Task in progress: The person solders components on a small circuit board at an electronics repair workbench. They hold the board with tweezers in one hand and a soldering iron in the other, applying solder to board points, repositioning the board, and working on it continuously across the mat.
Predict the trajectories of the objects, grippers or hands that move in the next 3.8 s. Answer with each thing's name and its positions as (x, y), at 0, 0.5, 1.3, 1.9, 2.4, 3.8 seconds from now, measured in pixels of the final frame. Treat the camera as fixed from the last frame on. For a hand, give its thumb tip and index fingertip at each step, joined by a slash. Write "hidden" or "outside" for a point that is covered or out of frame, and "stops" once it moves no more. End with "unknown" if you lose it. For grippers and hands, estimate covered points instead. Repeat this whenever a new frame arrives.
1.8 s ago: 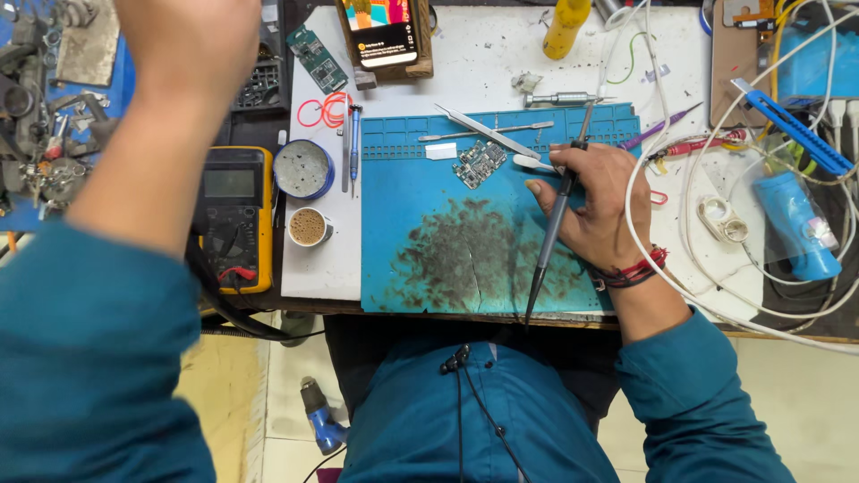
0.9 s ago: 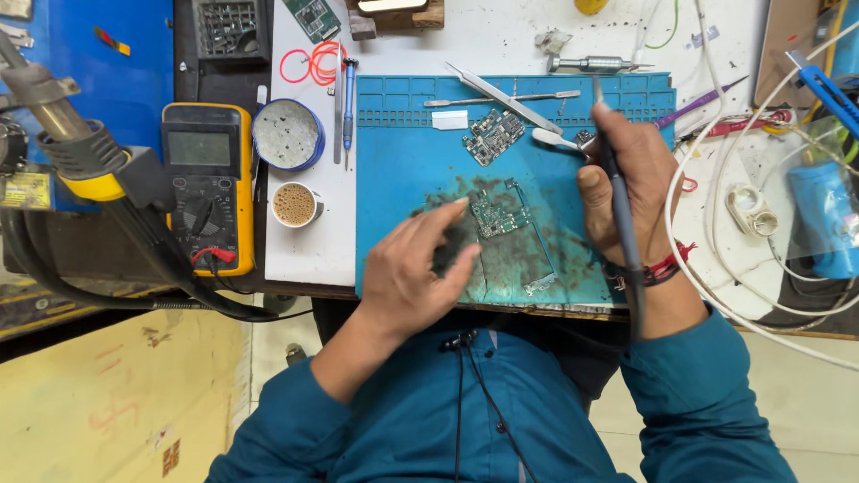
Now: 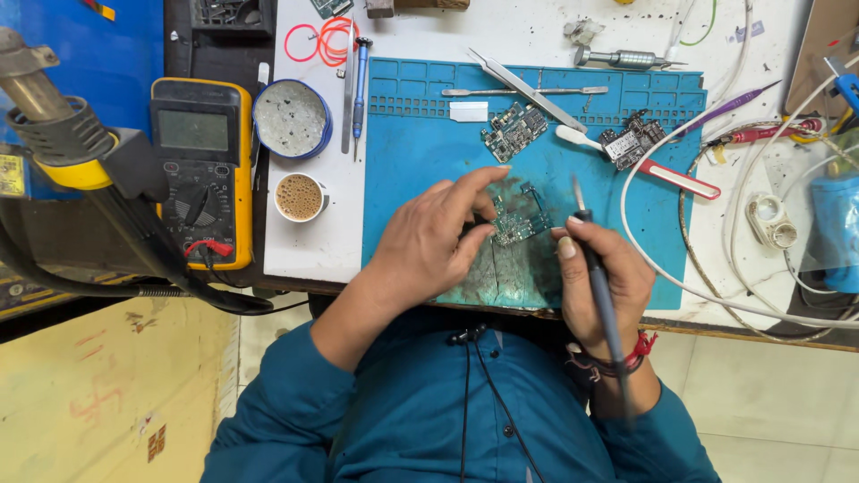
soldering iron: (599, 284) (565, 264) (552, 245) (577, 248) (607, 244) (585, 244)
green circuit board with long thin arm: (517, 217) (513, 220) (495, 210) (484, 212) (487, 201) (480, 213)
flat metal tweezers: (348, 94) (348, 94) (348, 94) (348, 94) (348, 94) (328, 57)
dark phone motherboard with silver chips: (514, 131) (514, 131) (514, 131) (514, 131) (510, 128) (462, 106)
left hand: (487, 234)/(502, 171) (485, 237)/(501, 206) (480, 276)/(491, 241) (482, 243)/(484, 204) (474, 268)/(507, 223) (325, 10)/(310, 15)
right hand: (565, 240)/(571, 221) (532, 236)/(552, 206) (523, 212)/(527, 179) (535, 219)/(568, 185) (574, 229)/(623, 185) (550, 214)/(592, 177)

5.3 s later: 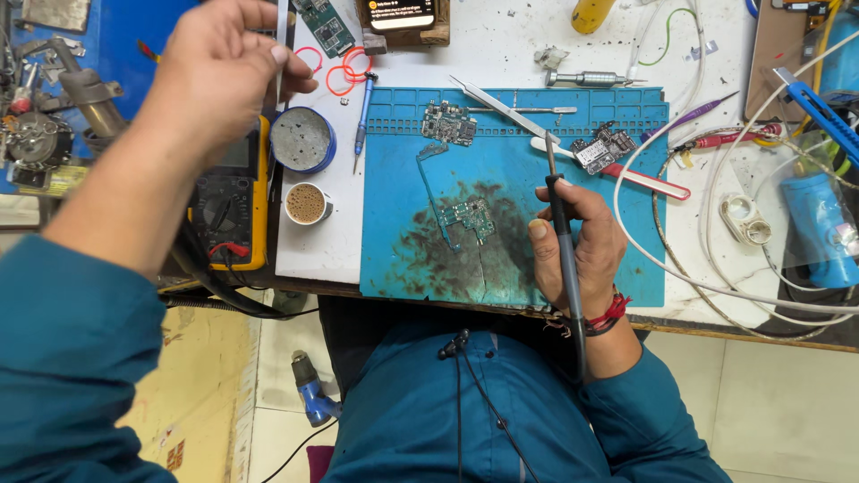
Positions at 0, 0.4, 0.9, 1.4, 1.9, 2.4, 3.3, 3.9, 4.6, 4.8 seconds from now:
soldering iron: (565, 250) (566, 248) (552, 266) (545, 283) (562, 312) (563, 311) (559, 310) (557, 310) (573, 295) (569, 306)
flat metal tweezers: (281, 47) (261, 61) (283, 76) (284, 83) (306, 126) (427, 208) (439, 221) stops
left hand: (282, 48)/(293, 36) (292, 84)/(295, 75) (307, 99)/(305, 91) (304, 104)/(303, 100) (338, 145)/(339, 136) (457, 212)/(456, 204) (463, 224)/(461, 216) stops
right hand: (531, 219)/(561, 185) (532, 217)/(561, 183) (513, 230)/(527, 201) (499, 246)/(501, 225) (514, 265)/(523, 261) (512, 263)/(521, 259) (512, 266)/(521, 261) (510, 266)/(517, 260) (519, 252)/(528, 243) (516, 256)/(522, 253)

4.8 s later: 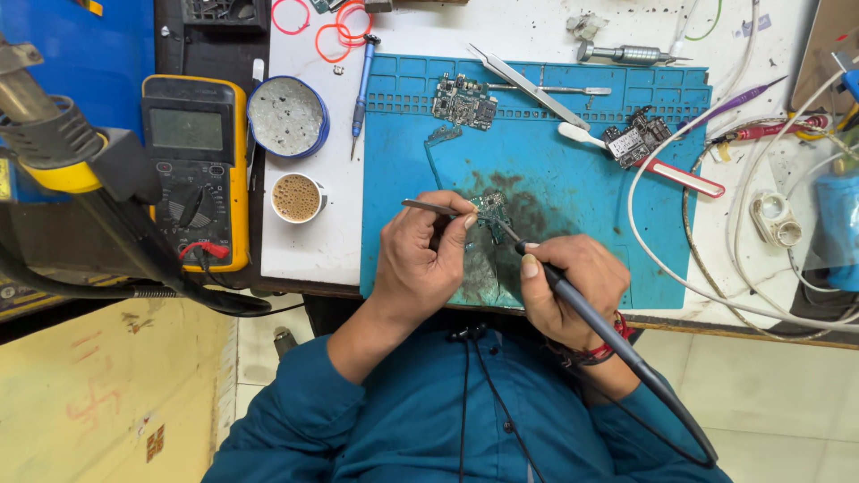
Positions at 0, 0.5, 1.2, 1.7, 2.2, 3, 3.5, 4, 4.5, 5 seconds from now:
soldering iron: (587, 310) (586, 309) (586, 309) (584, 311) (576, 314) (543, 270) (514, 263) (528, 256) (555, 258) (583, 295)
green circuit board with long thin arm: (487, 211) (488, 211) (488, 210) (488, 211) (488, 213) (484, 212) (470, 216) (476, 213) (470, 223) (470, 226)
flat metal tweezers: (439, 208) (439, 211) (440, 212) (440, 211) (440, 210) (413, 207) (401, 217) (407, 190) (417, 188) (426, 191)
left hand: (470, 214)/(467, 206) (471, 216)/(469, 208) (472, 216)/(470, 209) (471, 216)/(469, 208) (471, 215)/(469, 208) (452, 209)/(448, 200) (445, 215)/(438, 207) (447, 192)/(441, 186) (449, 195)/(446, 187) (456, 200)/(452, 196)
right hand: (530, 254)/(536, 251) (528, 254)/(535, 254) (528, 253)/(536, 255) (527, 256)/(534, 253) (523, 256)/(531, 254) (502, 233)/(526, 205) (490, 244)/(489, 197) (482, 238)/(510, 193) (521, 227)/(555, 193) (524, 248)/(531, 242)

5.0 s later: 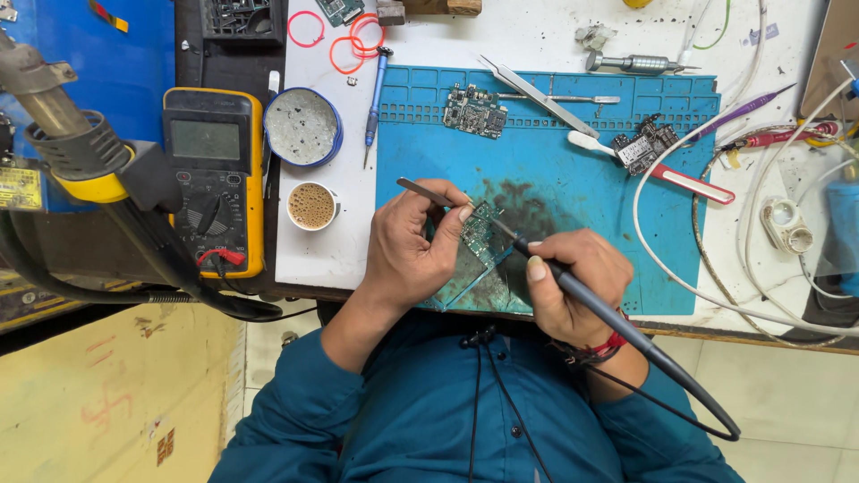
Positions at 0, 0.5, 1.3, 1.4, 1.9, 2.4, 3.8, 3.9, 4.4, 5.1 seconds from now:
soldering iron: (593, 301) (584, 303) (580, 304) stops

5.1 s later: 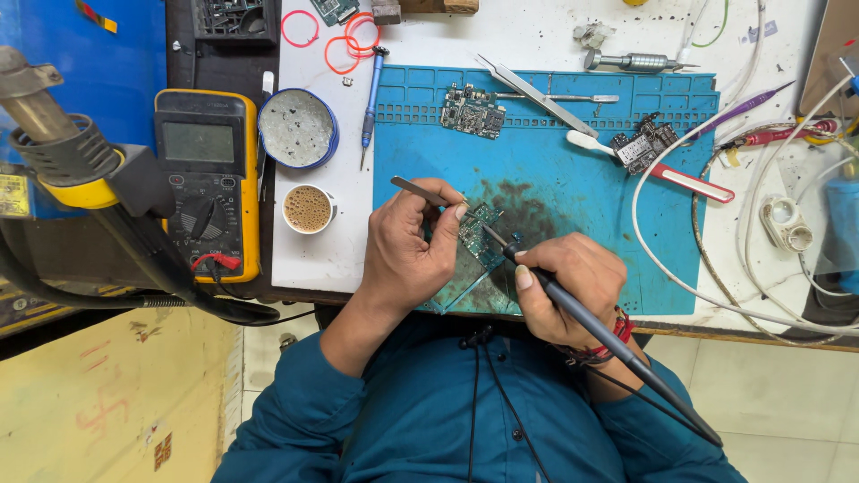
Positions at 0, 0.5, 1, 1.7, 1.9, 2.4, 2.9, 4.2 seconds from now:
soldering iron: (577, 310) (574, 312) (574, 310) (575, 312) (575, 311) (578, 309) (555, 280) (524, 245)
green circuit board with long thin arm: (478, 233) (478, 233) (478, 232) (478, 233) (478, 232) (478, 232) (478, 232) (492, 219)
right hand: (520, 265)/(527, 257) (518, 265)/(527, 256) (518, 263)/(526, 256) (521, 264)/(528, 257) (521, 264)/(529, 256) (522, 264)/(529, 257) (518, 241)/(528, 222) (478, 245)/(519, 193)

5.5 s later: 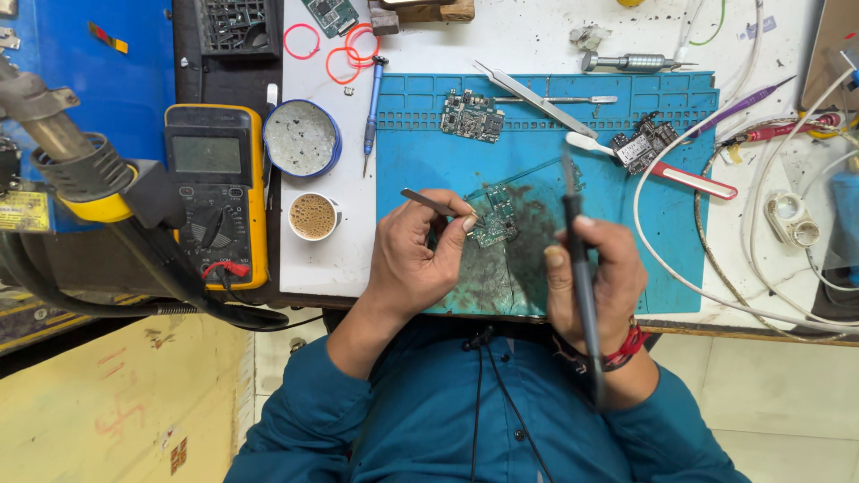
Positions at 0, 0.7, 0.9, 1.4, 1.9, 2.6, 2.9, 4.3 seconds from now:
soldering iron: (582, 275) (582, 312) (582, 312) (579, 313) (581, 314) (579, 314) (577, 314) (527, 270)
right hand: (544, 246)/(579, 218) (536, 269)/(545, 271) (536, 270)/(545, 272) (534, 272)/(543, 272) (536, 270)/(544, 272) (533, 272)/(543, 272) (535, 271)/(543, 271) (504, 244)/(504, 217)

